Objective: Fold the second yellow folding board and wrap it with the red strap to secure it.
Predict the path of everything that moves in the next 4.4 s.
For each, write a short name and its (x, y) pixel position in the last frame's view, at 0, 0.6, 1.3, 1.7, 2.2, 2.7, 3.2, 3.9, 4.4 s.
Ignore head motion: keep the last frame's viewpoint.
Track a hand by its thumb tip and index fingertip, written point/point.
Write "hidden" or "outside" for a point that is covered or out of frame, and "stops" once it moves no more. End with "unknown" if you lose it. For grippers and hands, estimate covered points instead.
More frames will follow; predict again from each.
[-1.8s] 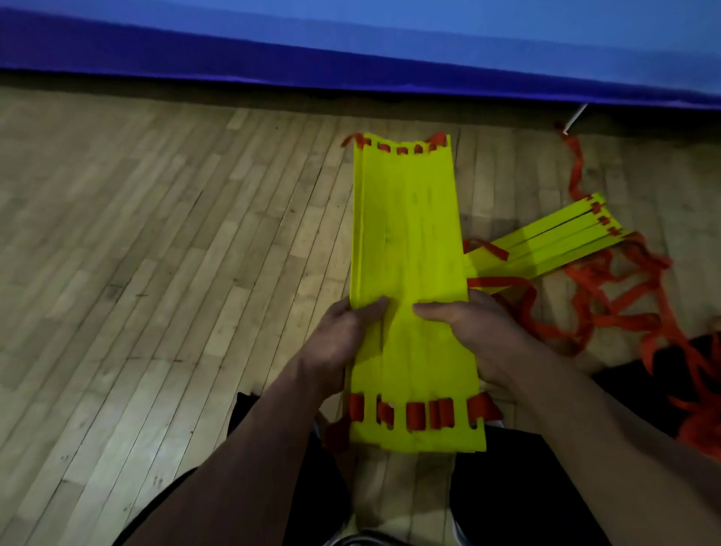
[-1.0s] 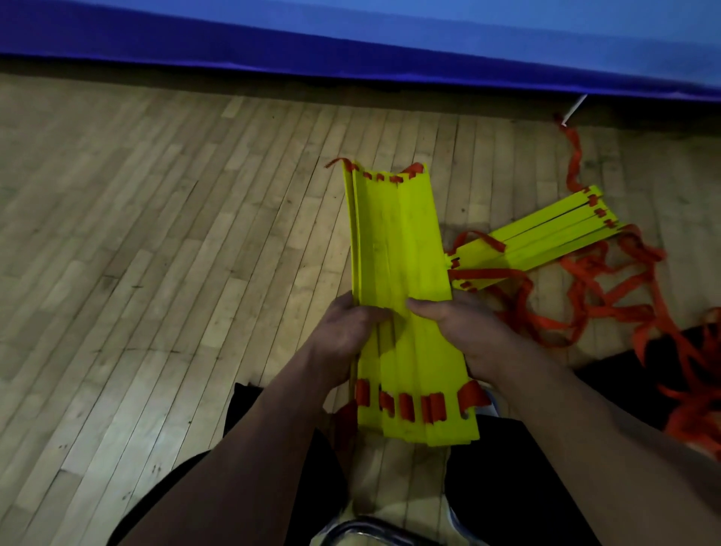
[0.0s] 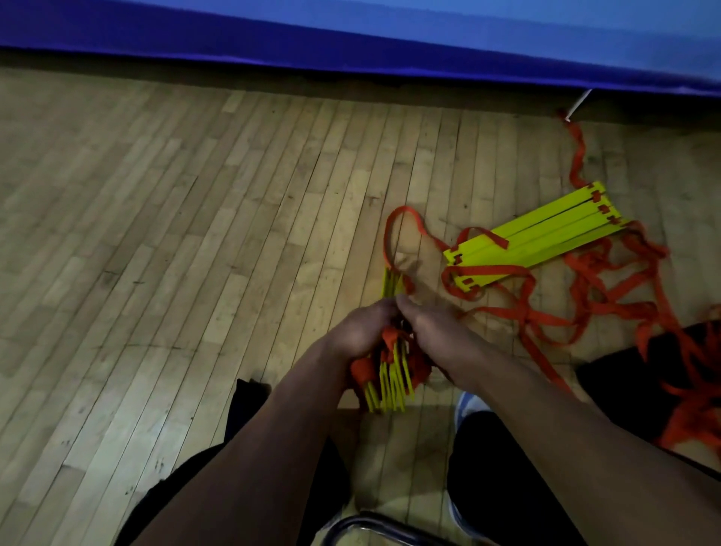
yellow slatted folding board: (390, 349) (367, 297) (403, 296) (383, 292) (400, 291) (372, 272) (378, 271) (385, 298) (393, 287)
long red strap: (530, 306) (434, 338) (441, 315) (438, 332) (435, 264) (404, 265) (421, 273) (435, 241) (441, 253)
left hand: (401, 295)/(407, 308) (358, 285)/(372, 260) (415, 309)/(412, 274) (398, 307)/(384, 283) (410, 310)/(403, 262) (396, 292)/(365, 277) (390, 286)/(363, 230) (394, 284)/(396, 263) (415, 301)/(410, 262)
right hand: (394, 289)/(379, 309) (399, 284)/(388, 273) (440, 243)/(429, 227) (425, 255)/(417, 273) (433, 250)/(418, 265) (383, 287)/(375, 261) (392, 283)/(386, 259) (435, 218)/(444, 248) (408, 263)/(403, 252)

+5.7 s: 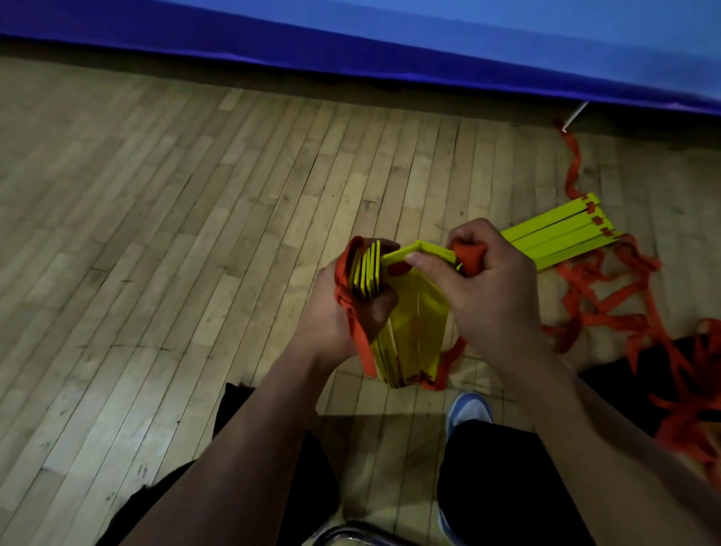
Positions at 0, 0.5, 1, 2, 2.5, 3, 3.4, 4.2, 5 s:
yellow slatted folding board: (401, 306) (383, 308) (369, 308) (349, 409) hidden hidden hidden hidden hidden
long red strap: (469, 257) (430, 282) (423, 275) (421, 372) (410, 422) outside hidden hidden outside
left hand: (395, 292)/(404, 250) (418, 311)/(397, 254) (393, 288)/(386, 264) (411, 278)/(360, 200) unknown
right hand: (410, 251)/(447, 253) (388, 290)/(388, 273) (394, 273)/(391, 276) (393, 333)/(406, 380) (439, 456)/(428, 413) unknown

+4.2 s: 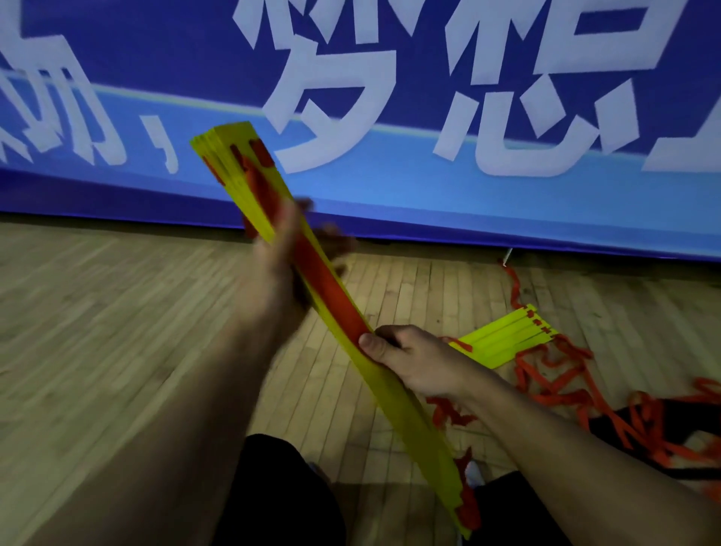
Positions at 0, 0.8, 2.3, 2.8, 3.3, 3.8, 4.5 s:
yellow slatted folding board: (347, 332) (259, 263) (408, 370) (296, 441) (338, 406) (420, 351) (419, 346)
long red strap: (347, 315) (373, 343) (452, 426) (471, 440) (462, 420) (454, 406) (452, 399)
left hand: (307, 194)/(321, 210) (327, 269)/(324, 276) (413, 395)/(417, 342) (411, 367)/(395, 338) (422, 357)/(417, 363) (430, 376)/(410, 335) (432, 381)/(396, 310)
right hand: (357, 327)/(363, 358) (370, 390)/(396, 347) (439, 344)/(434, 369) (412, 330)/(432, 373) (417, 332)/(435, 383) (412, 319)/(419, 344) (404, 320)/(417, 344)

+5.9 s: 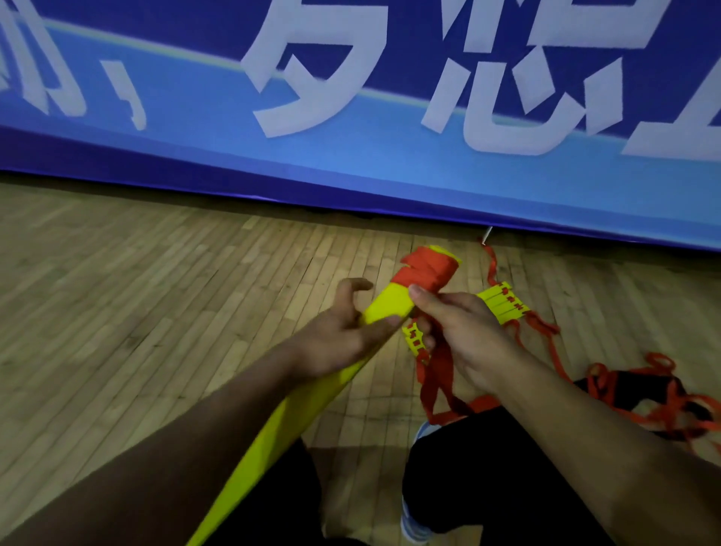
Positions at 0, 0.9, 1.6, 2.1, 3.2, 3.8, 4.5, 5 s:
yellow slatted folding board: (327, 377) (349, 369) (345, 372) (347, 376) (385, 328) (331, 360) (353, 359) (354, 360)
long red strap: (437, 366) (451, 359) (447, 357) (437, 350) (439, 359) (424, 326) (438, 350) (447, 371)
left hand: (400, 316)/(378, 290) (399, 322)/(389, 340) (399, 339)/(383, 339) (391, 304)/(401, 337) (406, 348)/(376, 309) (381, 335)/(384, 333) (396, 348)/(391, 358) (396, 324)/(383, 308)
right hand: (408, 286)/(410, 313) (410, 292)/(413, 330) (411, 301)/(410, 342) (412, 294)/(396, 320) (390, 298)/(395, 326) (412, 323)/(405, 342) (397, 288)/(396, 324) (396, 295)/(404, 328)

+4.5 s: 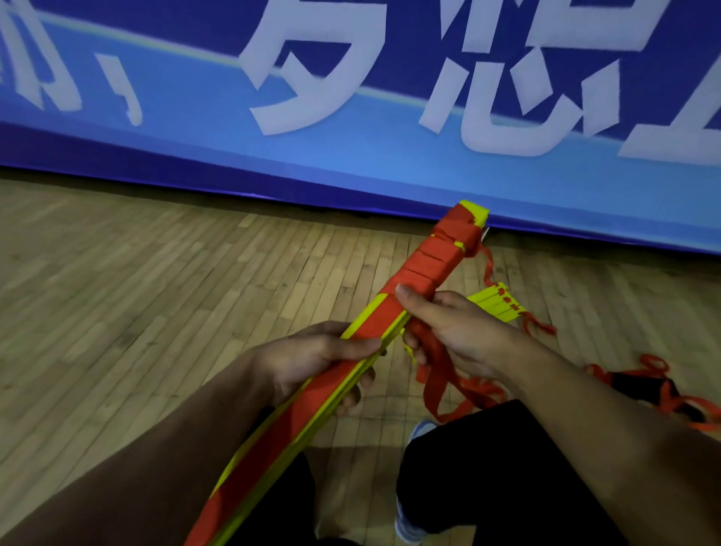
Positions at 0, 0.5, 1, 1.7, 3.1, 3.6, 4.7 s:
yellow slatted folding board: (347, 358) (348, 359) (353, 324) (353, 314) (359, 344) (337, 364) (331, 345)
long red strap: (433, 349) (441, 370) (417, 339) (420, 338) (406, 379) (411, 374) (405, 366)
left hand: (390, 348)/(385, 357) (391, 323)/(378, 307) (369, 329)/(352, 316) (369, 318)/(349, 313) (374, 370)/(345, 330) (375, 344)/(372, 353) (363, 339)/(346, 326)
right hand: (392, 287)/(390, 323) (390, 294)/(398, 327) (394, 283)/(390, 335) (399, 285)/(394, 338) (359, 320)/(363, 342) (380, 298)/(370, 339) (389, 301)/(377, 354)

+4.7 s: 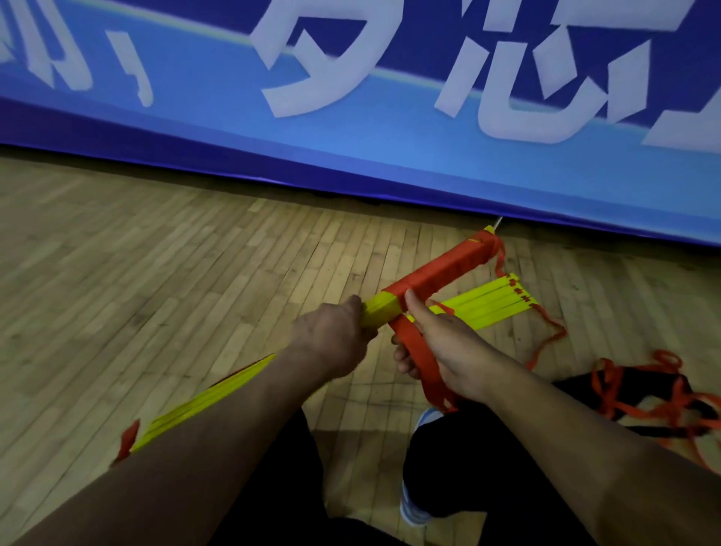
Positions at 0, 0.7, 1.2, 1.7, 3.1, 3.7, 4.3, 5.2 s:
yellow slatted folding board: (344, 329) (356, 321) (372, 342) (349, 329) (388, 335) (358, 335) (381, 331) (365, 356)
long red strap: (419, 351) (418, 354) (417, 377) (408, 360) (424, 368) (417, 368) (407, 364) (416, 388)
left hand: (376, 324)/(359, 310) (370, 328)/(358, 329) (375, 348)/(381, 323) (368, 338)/(362, 336) (408, 356)/(384, 324) (381, 344)/(364, 304) (388, 359)/(377, 343) (391, 356)/(388, 364)
right hand: (404, 286)/(391, 339) (398, 298)/(393, 341) (388, 317)/(388, 339) (382, 304)/(377, 337) (394, 302)/(395, 332) (387, 293)/(384, 336) (383, 295)/(381, 320) (380, 304)/(385, 336)

